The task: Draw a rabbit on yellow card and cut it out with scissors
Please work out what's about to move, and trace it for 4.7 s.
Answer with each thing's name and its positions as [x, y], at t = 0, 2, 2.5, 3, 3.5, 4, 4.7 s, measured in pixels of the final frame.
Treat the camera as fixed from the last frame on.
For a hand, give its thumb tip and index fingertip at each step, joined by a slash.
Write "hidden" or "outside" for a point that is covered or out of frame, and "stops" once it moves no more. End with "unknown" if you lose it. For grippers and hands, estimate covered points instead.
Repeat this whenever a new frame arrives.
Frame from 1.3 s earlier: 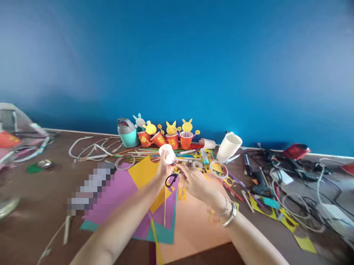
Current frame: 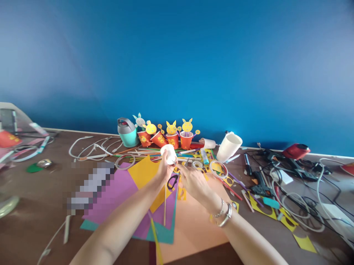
white paper cup: [169, 154] [176, 156] [180, 160] [181, 161] [186, 166] [177, 156] [159, 150]
black-handled scissors: [175, 178] [192, 181] stops
wooden stick: [165, 205] hidden [203, 160] [204, 164] hidden hidden [181, 165]
left hand: [167, 149]/[172, 152] [181, 161]/[172, 151] [185, 165]/[178, 153] [184, 165]/[179, 154] [189, 170]/[183, 157] [185, 162]/[177, 151] [160, 147]/[163, 146]

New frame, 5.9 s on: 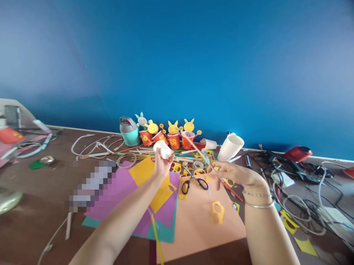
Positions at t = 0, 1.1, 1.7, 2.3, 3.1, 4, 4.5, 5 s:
white paper cup: [163, 150] [188, 164] [188, 165] [188, 164] [189, 164] [187, 165] stops
wooden stick: [201, 155] [194, 139] [191, 138] [191, 138] [197, 136] [194, 135] [194, 135] [192, 134]
left hand: [158, 146]/[165, 147] [185, 169]/[185, 154] [181, 156]/[182, 160] [180, 155]/[181, 160] [180, 163]/[180, 162] [180, 164]/[181, 162] [180, 167]/[180, 165] [182, 166]/[183, 165]
right hand: [212, 173]/[207, 175] [196, 164]/[198, 162] [195, 165]/[197, 163] [195, 165]/[197, 163] [195, 162]/[197, 160] [195, 164]/[198, 163] stops

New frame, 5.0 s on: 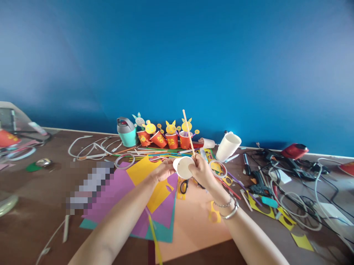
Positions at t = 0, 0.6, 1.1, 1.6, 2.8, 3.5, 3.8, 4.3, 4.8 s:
wooden stick: [189, 134] [192, 134] [194, 136] [211, 127] [213, 166] [203, 165] [201, 168] [196, 168] [198, 168]
left hand: [180, 166]/[181, 165] [180, 166]/[181, 163] [180, 169]/[182, 152] [187, 171]/[184, 155] stops
right hand: [191, 165]/[195, 164] [192, 165]/[195, 164] [193, 163]/[196, 163] [204, 151]/[199, 156] [193, 161]/[191, 163] [191, 162]/[189, 166] [191, 164]/[191, 168] [187, 164]/[192, 165] [188, 166]/[187, 168]

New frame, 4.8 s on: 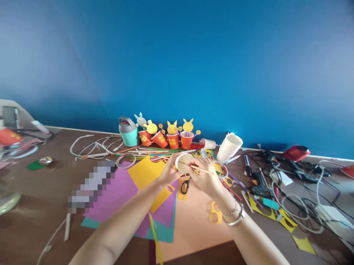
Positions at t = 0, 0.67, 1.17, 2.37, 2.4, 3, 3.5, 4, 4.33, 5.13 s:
white paper cup: [185, 163] [175, 154] [159, 149] [185, 161] [185, 161] [185, 162] [187, 164] [189, 168] [191, 167] [184, 180]
left hand: [188, 169]/[183, 156] [181, 159]/[184, 155] [166, 148]/[163, 144] [187, 168]/[183, 156] [187, 168]/[183, 156] [186, 168]/[182, 156] [187, 171]/[185, 159] [187, 173]/[187, 161] [190, 174]/[186, 159] [186, 177]/[192, 172]
right hand: [189, 166]/[188, 169] [183, 167]/[181, 169] [213, 177]/[217, 181] [188, 168]/[188, 171] [188, 168]/[188, 172] [188, 168]/[189, 174] [193, 158]/[191, 155] [195, 160]/[193, 161] [195, 157]/[194, 160] [176, 152]/[174, 154]

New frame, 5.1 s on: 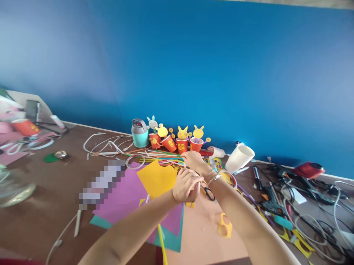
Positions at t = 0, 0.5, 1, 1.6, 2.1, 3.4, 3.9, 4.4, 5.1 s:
white paper cup: [193, 187] [186, 181] stops
green straw: [173, 158] [176, 156] [178, 154] [178, 155] [167, 155] [179, 156] [181, 155] [184, 157] [186, 156]
left hand: [197, 184]/[203, 180] [168, 152]/[167, 152] [178, 153]/[176, 155] [175, 152]/[176, 155] [160, 149]/[164, 154] [178, 153]/[178, 153] [178, 153]/[178, 152] [186, 160]/[188, 157] [188, 160]/[187, 158]
right hand: [185, 157]/[182, 159] [185, 157]/[184, 158] [180, 162]/[179, 161] [184, 161]/[181, 160] [183, 160]/[181, 160] [185, 162]/[181, 159] [188, 155]/[187, 154] [190, 158]/[186, 157] [189, 155]/[188, 150]

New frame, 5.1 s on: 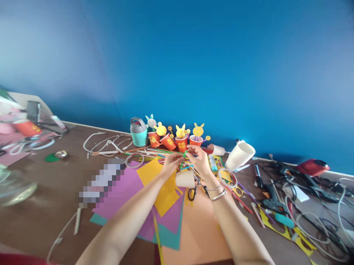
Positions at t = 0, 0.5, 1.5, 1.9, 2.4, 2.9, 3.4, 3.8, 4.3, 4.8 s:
green straw: [184, 155] [183, 153] [176, 152] [171, 151] [167, 149] [165, 149] [164, 149] [164, 149] [166, 149] [170, 151]
white straw: hidden hidden hidden hidden hidden hidden hidden hidden [179, 142] [178, 158]
left hand: [187, 159]/[186, 156] [186, 157]/[185, 155] [176, 149]/[173, 149] [172, 148]/[170, 148] [168, 147]/[165, 148] [164, 147]/[162, 148] [164, 147]/[162, 147] [164, 148]/[163, 148] [166, 147]/[164, 148] [168, 147]/[166, 148]
right hand: [187, 153]/[186, 148] [185, 152]/[185, 148] [182, 161]/[180, 157] [194, 158]/[191, 159] [195, 158]/[192, 157] [183, 155]/[179, 155] [181, 156]/[178, 155] [176, 154]/[175, 155] [193, 162]/[192, 163] [201, 174]/[198, 175]

